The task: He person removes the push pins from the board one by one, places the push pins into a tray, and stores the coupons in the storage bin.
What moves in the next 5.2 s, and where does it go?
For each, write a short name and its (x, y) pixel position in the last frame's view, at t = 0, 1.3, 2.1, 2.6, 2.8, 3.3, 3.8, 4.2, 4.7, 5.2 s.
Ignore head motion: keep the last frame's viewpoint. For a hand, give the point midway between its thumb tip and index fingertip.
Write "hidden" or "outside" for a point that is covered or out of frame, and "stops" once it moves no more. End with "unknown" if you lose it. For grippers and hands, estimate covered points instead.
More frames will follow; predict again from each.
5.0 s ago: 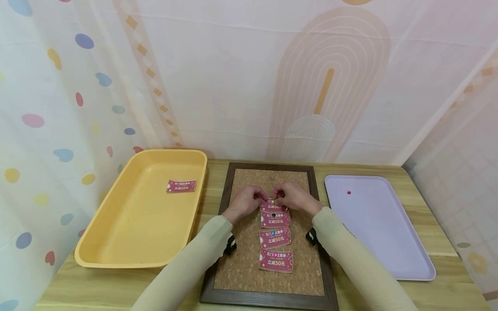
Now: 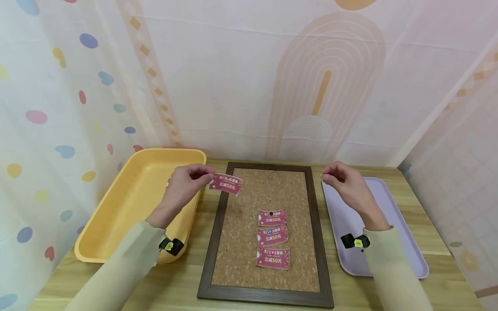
pink coupon: (226, 183) (185, 181) (177, 186) (177, 192) (178, 194) stops
yellow push pin: (322, 175) (348, 180) (353, 185) (354, 190) (353, 191) (351, 194) stops
left hand: (203, 174) (166, 172) (154, 181) (158, 186) (159, 188) (158, 190) (160, 191) (159, 190) (148, 182) (164, 180)
right hand: (310, 176) (336, 181) (341, 186) (341, 190) (341, 192) stops

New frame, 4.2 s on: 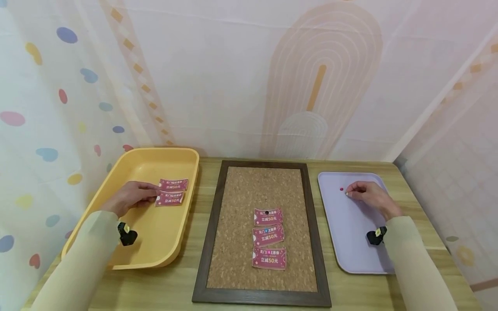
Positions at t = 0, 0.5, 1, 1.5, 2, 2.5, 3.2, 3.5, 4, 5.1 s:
left hand: (151, 191) (139, 184) (156, 182) (176, 187) (197, 191) (217, 196) (235, 202) (237, 203) (243, 208) (247, 212)
right hand: (334, 193) (334, 193) (335, 192) (334, 181) (319, 181) (303, 185) (283, 192) (276, 194) (266, 200) (258, 209)

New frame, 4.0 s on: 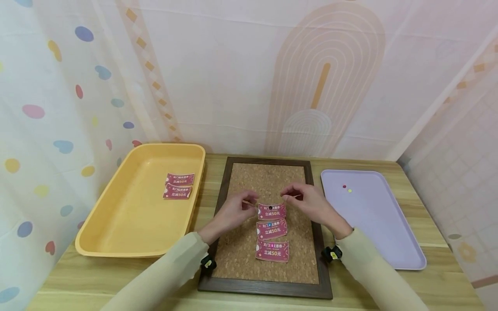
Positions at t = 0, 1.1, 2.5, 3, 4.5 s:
right hand: (270, 195) (262, 204) stops

